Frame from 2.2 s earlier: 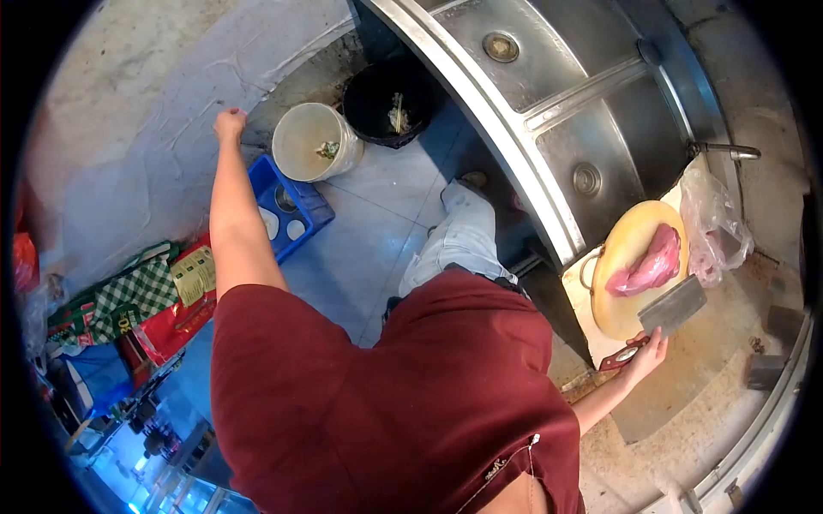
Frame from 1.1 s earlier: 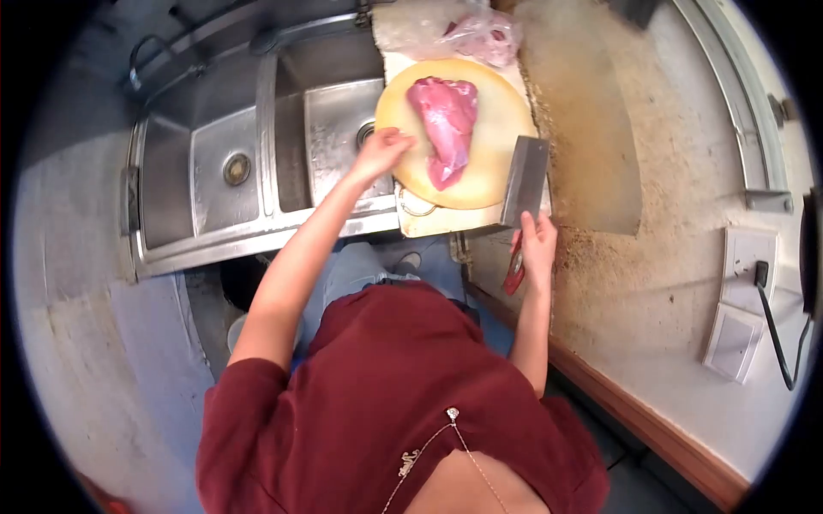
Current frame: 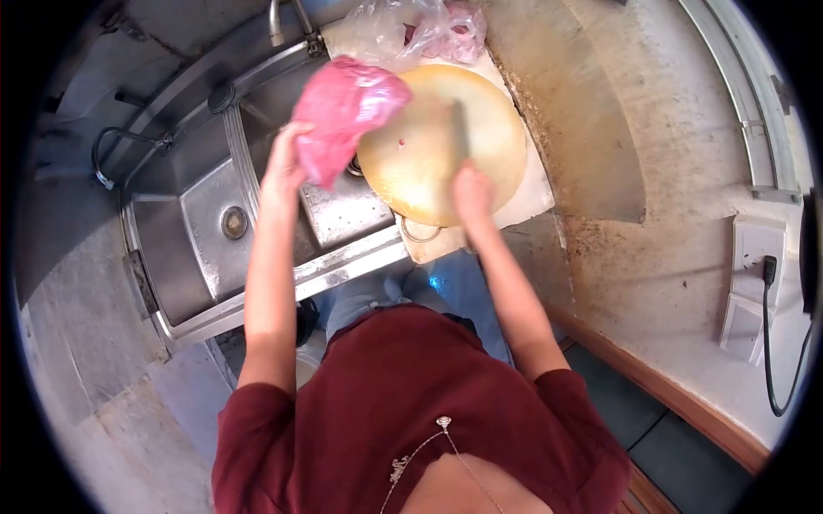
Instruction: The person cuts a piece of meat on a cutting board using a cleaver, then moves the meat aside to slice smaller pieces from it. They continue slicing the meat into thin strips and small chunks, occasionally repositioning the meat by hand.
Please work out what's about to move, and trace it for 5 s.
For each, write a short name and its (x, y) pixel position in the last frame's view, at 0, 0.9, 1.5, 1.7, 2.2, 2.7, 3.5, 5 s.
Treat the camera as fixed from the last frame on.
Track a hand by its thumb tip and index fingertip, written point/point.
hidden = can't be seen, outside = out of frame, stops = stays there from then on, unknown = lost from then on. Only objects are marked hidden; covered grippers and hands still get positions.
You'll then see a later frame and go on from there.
steel cleaver: (460, 135) (518, 192) (468, 145) (463, 141) (437, 121) (422, 113) (454, 152) (436, 195)
large piece of raw meat: (345, 113) (461, 122) (451, 125) (453, 123) (460, 119) stops
left hand: (308, 123)/(320, 111) (444, 110)/(434, 93) (402, 152)/(397, 137) (412, 145)/(404, 120) (427, 144)/(427, 122) (426, 145)/(425, 125) (404, 172)/(401, 154) (403, 193)/(408, 180)
right hand: (462, 174)/(464, 172) (518, 225)/(515, 227) (489, 179)/(489, 173) (486, 175)/(488, 172) (468, 157)/(469, 156) (449, 143)/(457, 146) (475, 183)/(484, 183) (461, 225)/(470, 229)

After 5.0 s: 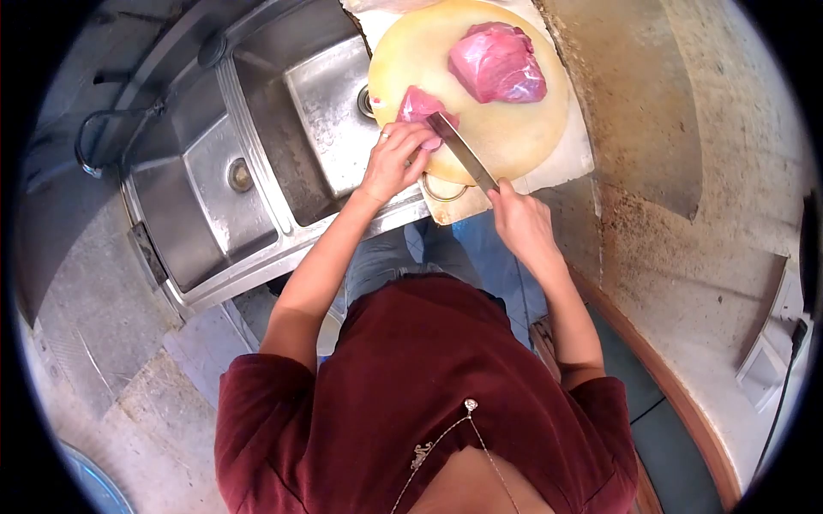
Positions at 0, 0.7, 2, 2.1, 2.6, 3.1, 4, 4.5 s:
steel cleaver: (464, 154) (420, 112) (449, 135) (469, 120) (489, 136) (514, 136) (482, 140) (492, 141)
tapered end chunk of meat: (423, 114) (415, 120) (412, 135) (412, 135) (416, 133) (427, 126) stops
flat slice of meat: hidden (432, 106) (433, 99) (435, 84) (447, 93) stops
left hand: (425, 149)/(431, 135) (424, 147)/(424, 132) (420, 146)/(401, 137) (415, 141)/(392, 126) (414, 131)/(420, 116) (422, 131)/(416, 116) (387, 105)/(366, 97) (317, 107)/(321, 105)
right hand: (492, 193)/(503, 197) (450, 150)/(460, 147) (477, 165)/(486, 162) (493, 155)/(503, 154) (510, 173)/(517, 171) (526, 178)/(529, 181) (507, 177)/(514, 179) (515, 179)/(517, 182)

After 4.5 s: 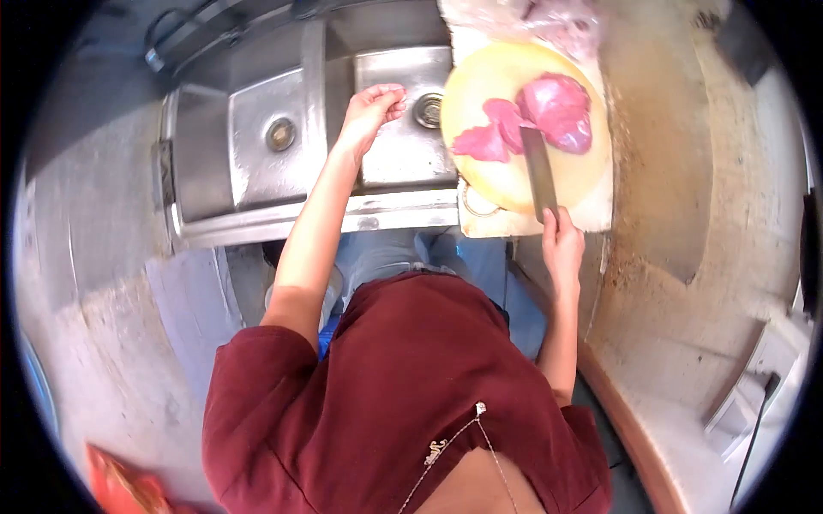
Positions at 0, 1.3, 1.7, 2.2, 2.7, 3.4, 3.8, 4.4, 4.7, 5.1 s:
steel cleaver: (539, 173) (516, 222) (538, 233) (566, 227) (591, 261) (576, 236) (581, 230) (578, 212) (585, 216) (549, 158)
large piece of raw meat: (557, 111) (557, 111) (557, 111) (557, 111) (557, 111) (572, 121) (572, 103) stops
flat slice of meat: (505, 120) (505, 120) (505, 120) (505, 120) (505, 120) (505, 120) (505, 120) (517, 128) (537, 129) (525, 126)
left hand: (400, 91)/(402, 90) (242, 341)/(243, 342) (249, 343)/(252, 345) (229, 244)/(229, 238) (532, 129)/(514, 86) (569, 127)/(556, 88) (570, 92)/(572, 62) (517, 142)/(515, 121) (537, 132)/(528, 126) (512, 123)/(506, 107)
right hand: (549, 211)/(549, 215) (524, 254)/(538, 256) (545, 267)/(553, 269) (572, 263)/(577, 266) (589, 296)/(587, 305) (575, 270)/(571, 278) (579, 265)/(576, 271) (580, 250)/(577, 258) (582, 252)/(577, 261) (553, 200)/(555, 207)

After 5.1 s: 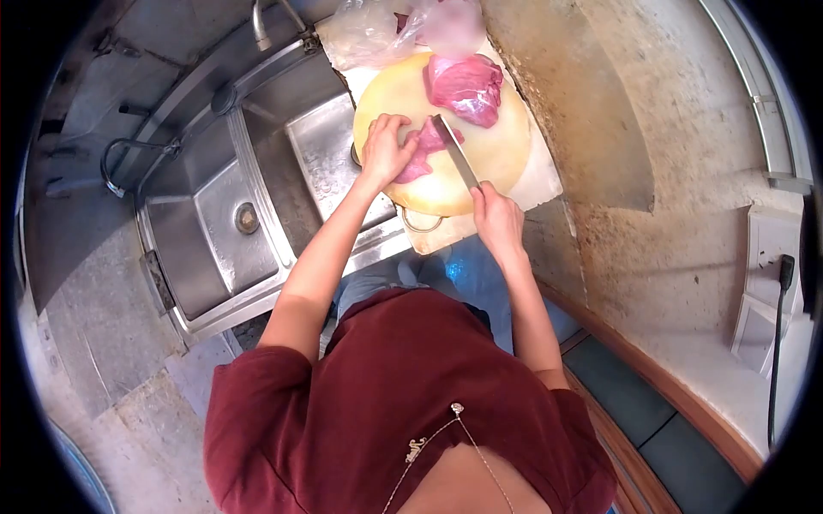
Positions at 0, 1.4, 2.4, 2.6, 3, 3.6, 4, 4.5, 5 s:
steel cleaver: (457, 154) (491, 164) (473, 186) (481, 187) (480, 186) stops
tapered end chunk of meat: (413, 167) (413, 167) (412, 168) (411, 165) (415, 142) (415, 169) (417, 174) (415, 150) (410, 157)
flat slice of meat: (431, 135) (416, 125) (403, 92) stops
left hand: (415, 138)/(406, 126) (418, 118)/(415, 115) (414, 177)/(407, 161) (408, 163)/(404, 158) (409, 151)/(407, 144) (412, 178)/(406, 159) (409, 175)/(400, 168) (406, 152)/(406, 148) (418, 186)/(421, 177)
right hand: (476, 191)/(482, 197) (507, 195)/(513, 201) (491, 215)/(495, 219) (497, 218)/(502, 224) (497, 215)/(502, 224) (496, 215)/(501, 215) stops

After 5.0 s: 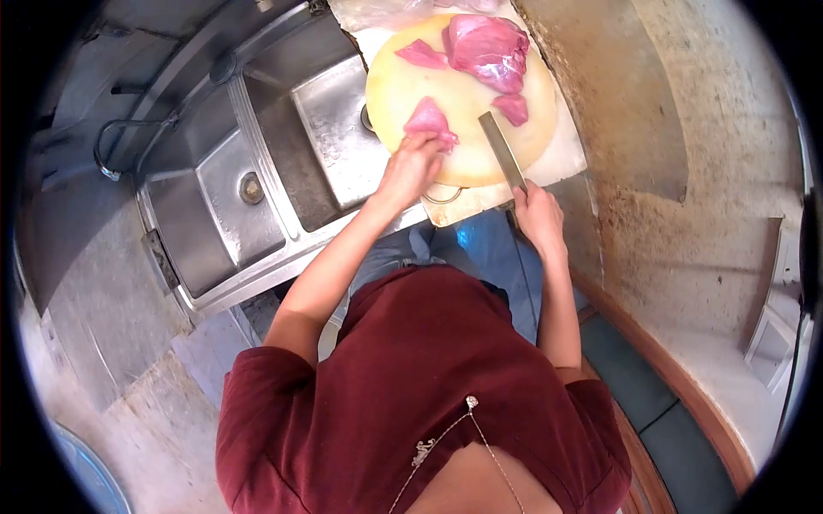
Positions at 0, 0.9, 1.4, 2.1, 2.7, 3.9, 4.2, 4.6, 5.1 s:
steel cleaver: (503, 152) (442, 124) (440, 119) (458, 114) (423, 106) (447, 127) (410, 107) (445, 125) (435, 115)
left hand: (439, 155)/(442, 145) (431, 127)/(432, 117) stops
right hand: (519, 188)/(523, 189) (488, 157)/(488, 154) (484, 151)/(485, 148) (491, 146)/(493, 146) (463, 131)/(465, 131) (493, 153)/(496, 152) (459, 128)/(460, 127) (490, 148)/(494, 147) (479, 132)/(481, 133)

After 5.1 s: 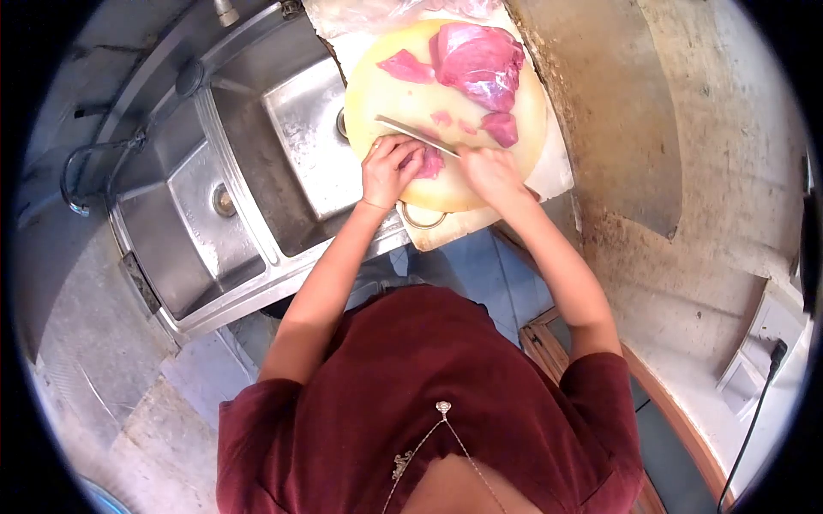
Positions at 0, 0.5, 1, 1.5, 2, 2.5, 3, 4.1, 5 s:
steel cleaver: (419, 137) (437, 155) (427, 147) (395, 129) (432, 151) (422, 147) (443, 125) (442, 162) (442, 160)
right hand: (466, 158)/(468, 157) (484, 184)/(484, 183) (482, 175)/(481, 172) (449, 156)/(449, 152) (481, 181)/(482, 179) (473, 175)/(475, 171) (470, 151)/(477, 149) (485, 190)/(488, 188) (483, 183)/(485, 182)

